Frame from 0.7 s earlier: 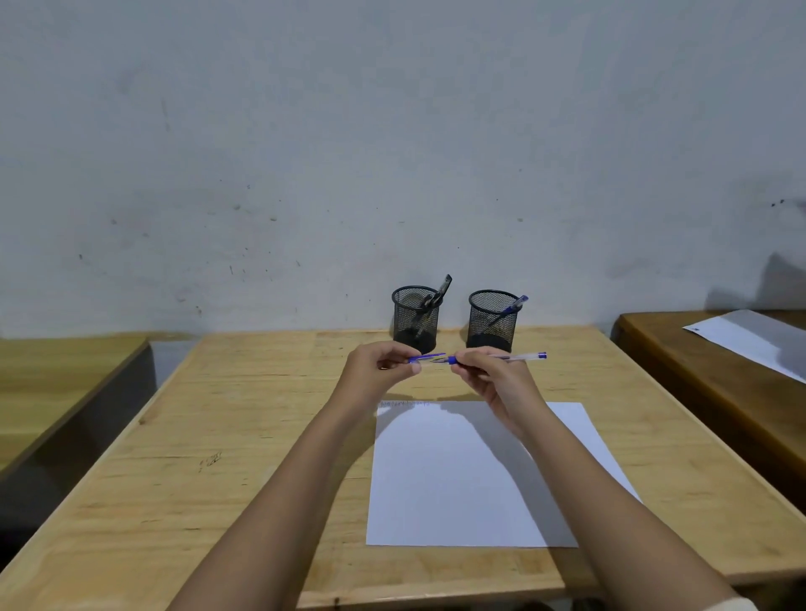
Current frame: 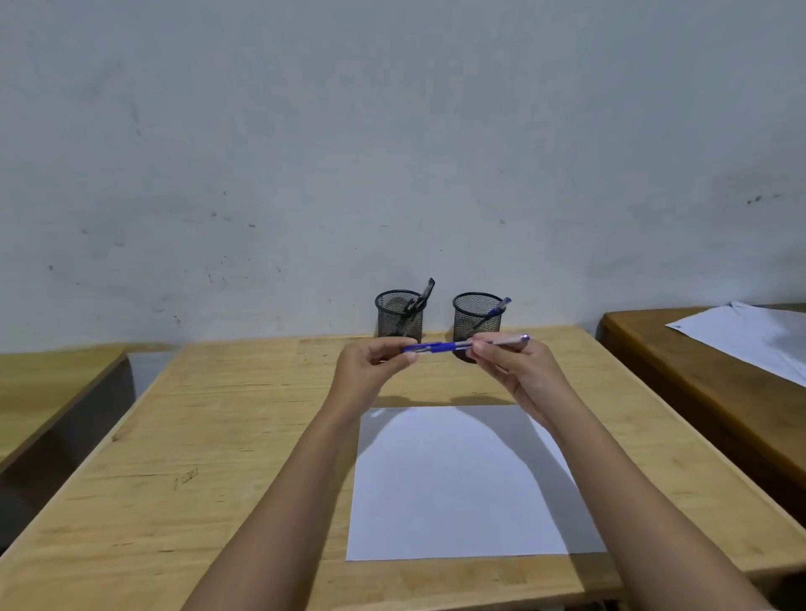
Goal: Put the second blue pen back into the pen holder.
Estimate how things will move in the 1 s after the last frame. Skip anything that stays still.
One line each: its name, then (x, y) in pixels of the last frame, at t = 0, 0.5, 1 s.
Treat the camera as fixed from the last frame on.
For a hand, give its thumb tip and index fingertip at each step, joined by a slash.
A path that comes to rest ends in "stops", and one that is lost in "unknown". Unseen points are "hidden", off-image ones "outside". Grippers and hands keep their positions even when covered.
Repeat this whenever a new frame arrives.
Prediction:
blue pen with clear barrel: (474, 344) (515, 331) (531, 282)
blue pen cap: (422, 348) (519, 293) (558, 268)
left hand: (416, 357)/(418, 341) (468, 292)/(470, 286) (490, 301)/(457, 288)
right hand: (474, 348)/(471, 340) (507, 353)/(511, 338) (518, 283)/(524, 283)

